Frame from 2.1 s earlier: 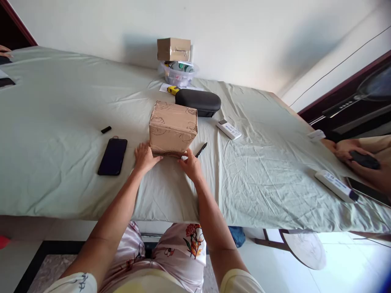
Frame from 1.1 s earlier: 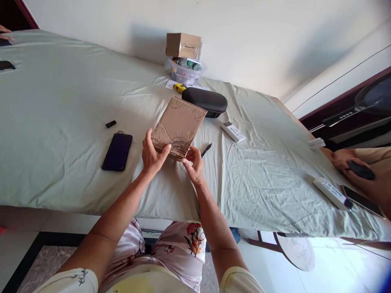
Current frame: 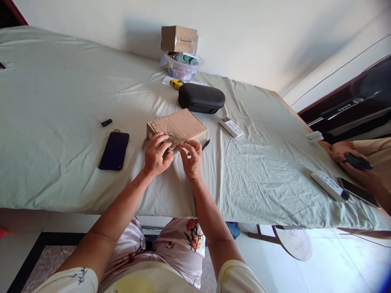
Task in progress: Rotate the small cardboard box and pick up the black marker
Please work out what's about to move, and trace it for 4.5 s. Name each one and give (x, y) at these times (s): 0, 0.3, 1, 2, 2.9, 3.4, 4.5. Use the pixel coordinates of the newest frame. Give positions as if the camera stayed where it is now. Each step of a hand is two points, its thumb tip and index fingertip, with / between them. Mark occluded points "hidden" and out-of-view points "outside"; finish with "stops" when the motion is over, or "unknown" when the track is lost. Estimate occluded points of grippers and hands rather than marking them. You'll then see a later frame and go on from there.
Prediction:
left hand: (170, 151)/(172, 145) (162, 149)/(166, 147) (153, 143)/(144, 126) (171, 148)/(145, 129) (167, 142)/(144, 127) (165, 142)/(139, 125) (151, 137)/(143, 130)
right hand: (180, 148)/(178, 146) (202, 142)/(201, 138) (196, 144)/(194, 145) (177, 150)/(192, 145) (192, 145)/(199, 139) (193, 146)/(199, 140) (193, 145)/(193, 145)

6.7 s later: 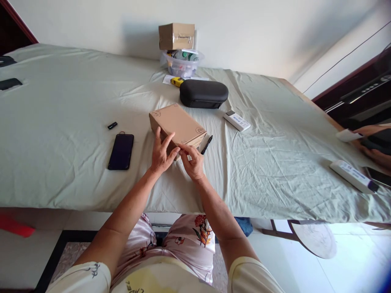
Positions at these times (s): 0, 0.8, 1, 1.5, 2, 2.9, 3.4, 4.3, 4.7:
left hand: (177, 148)/(172, 133) (168, 141)/(170, 134) (165, 138)/(166, 130) (163, 147)/(162, 143) (171, 149)/(163, 147) (168, 142)/(160, 144) (162, 141)/(158, 145) (168, 140)/(166, 132) (163, 142)/(166, 138)
right hand: (181, 151)/(177, 145) (202, 140)/(201, 136) (199, 140)/(198, 142) (193, 149)/(193, 149) (184, 149)/(193, 148) (193, 145)/(192, 148) (189, 151)/(195, 135) (181, 152)/(179, 140) (179, 147)/(175, 137)

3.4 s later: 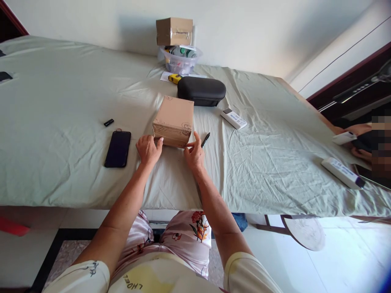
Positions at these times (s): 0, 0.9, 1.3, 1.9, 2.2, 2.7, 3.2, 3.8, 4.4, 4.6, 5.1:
left hand: (160, 138)/(156, 142) (165, 138)/(164, 129) (160, 140)/(164, 135) (158, 137)/(162, 132) (155, 135)/(159, 131) (158, 134)/(153, 125) (162, 137)/(150, 134) (160, 136)/(147, 129) (165, 138)/(147, 122) (168, 139)/(146, 122) (165, 138)/(147, 126)
right hand: (187, 149)/(193, 133) (178, 149)/(177, 138) (177, 144)/(173, 135) (197, 141)/(196, 129) (199, 141)/(198, 129) (192, 141)/(192, 135) (189, 143)/(192, 138) (191, 143)/(190, 140) (188, 142)/(202, 129) (189, 142)/(200, 129) (196, 139)/(199, 133)

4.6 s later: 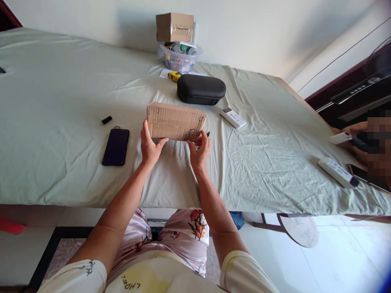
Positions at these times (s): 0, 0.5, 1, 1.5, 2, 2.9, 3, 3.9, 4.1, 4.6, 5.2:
black marker: (208, 134) (208, 134) (208, 134) (208, 134) (208, 134) (208, 134) (208, 134) (208, 134) (200, 146) (205, 145) (221, 139)
left hand: (167, 138)/(145, 119) (164, 137)/(146, 124) (160, 136)/(146, 126) (164, 135)/(145, 119) (154, 132)/(143, 119) (156, 133)/(153, 120) (155, 133)/(153, 118) (152, 130)/(156, 124) (158, 133)/(159, 125) stops
right hand: (188, 140)/(200, 128) (195, 138)/(199, 132) (193, 137)/(197, 136) (206, 136)/(205, 134) (195, 137)/(197, 138) (198, 136)/(198, 129) (200, 136)/(200, 129) (208, 136)/(202, 129) (207, 143)/(203, 136) (211, 146)/(209, 142) (221, 141)/(221, 137)

